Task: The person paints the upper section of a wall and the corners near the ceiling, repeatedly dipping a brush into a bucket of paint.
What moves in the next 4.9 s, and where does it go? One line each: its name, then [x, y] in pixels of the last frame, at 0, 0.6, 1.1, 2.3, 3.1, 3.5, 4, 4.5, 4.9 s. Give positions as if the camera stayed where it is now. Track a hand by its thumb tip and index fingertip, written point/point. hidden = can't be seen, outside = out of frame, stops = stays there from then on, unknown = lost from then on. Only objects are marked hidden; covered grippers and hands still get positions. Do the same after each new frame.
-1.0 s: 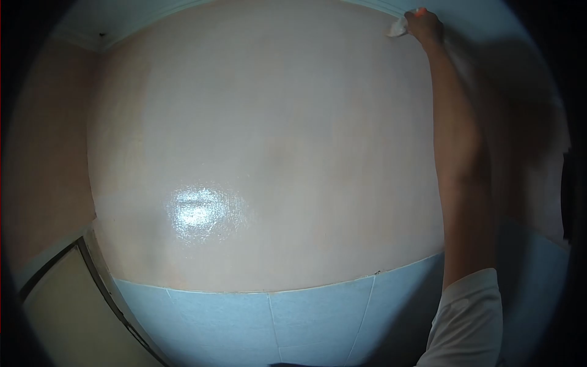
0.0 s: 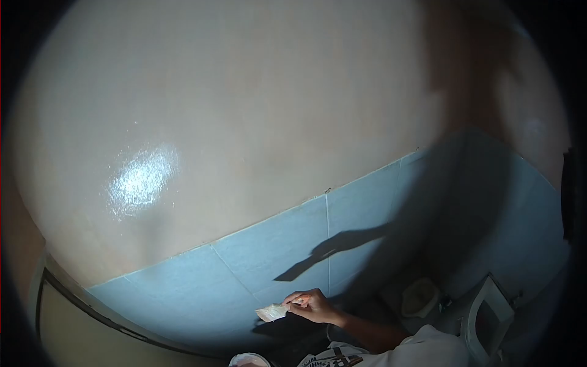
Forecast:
paintbrush with orange handle: [279, 310] [230, 358] outside [243, 356] [182, 308] [78, 266] [59, 270] [64, 250] [59, 246]
small white paint bucket: [249, 361] outside outside outside outside outside outside outside outside
right hand: [286, 310]/[282, 308] [235, 354]/[231, 352] outside [245, 344]/[245, 345] [198, 300]/[195, 297] [80, 263]/[79, 258] [58, 268]/[58, 265] [62, 248]/[62, 243] [53, 243]/[56, 240]

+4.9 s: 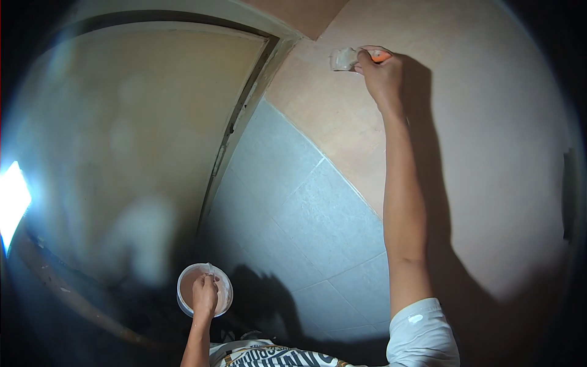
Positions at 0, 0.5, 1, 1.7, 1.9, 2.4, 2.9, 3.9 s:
paintbrush with orange handle: [353, 59] outside outside [398, 49] [410, 33] [395, 54] [344, 48] [429, 71]
small white paint bucket: [205, 291] [209, 292] [205, 290] [203, 287] [206, 289] [212, 286] [211, 295] [226, 303]
left hand: [207, 276]/[216, 283] [210, 278]/[219, 285] [206, 275]/[214, 282] [206, 272]/[214, 279] [209, 273]/[216, 280] [215, 275]/[221, 282] [215, 279]/[221, 287] [231, 285]/[234, 293]
right hand: [359, 52]/[358, 54] outside outside [403, 43]/[404, 44] [412, 27]/[412, 27] [396, 46]/[399, 50] [348, 42]/[355, 52] [437, 66]/[435, 66]

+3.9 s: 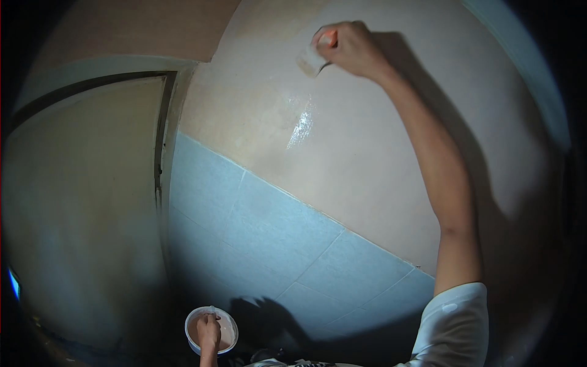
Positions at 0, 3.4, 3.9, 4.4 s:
small white paint bucket: [212, 331] hidden hidden [179, 316]

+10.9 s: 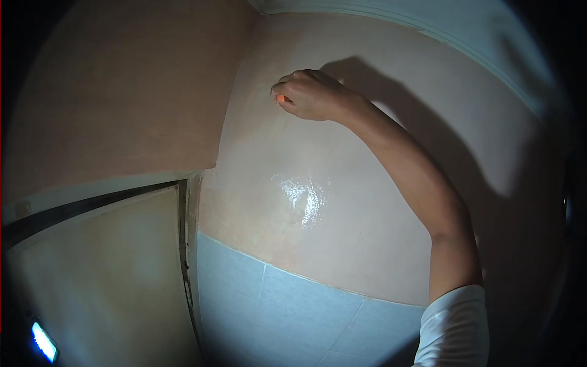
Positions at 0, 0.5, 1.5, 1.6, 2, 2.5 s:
paintbrush with orange handle: hidden [242, 154] [208, 342] [207, 345] [212, 344] [236, 337]
small white paint bucket: hidden outside [200, 341] stops

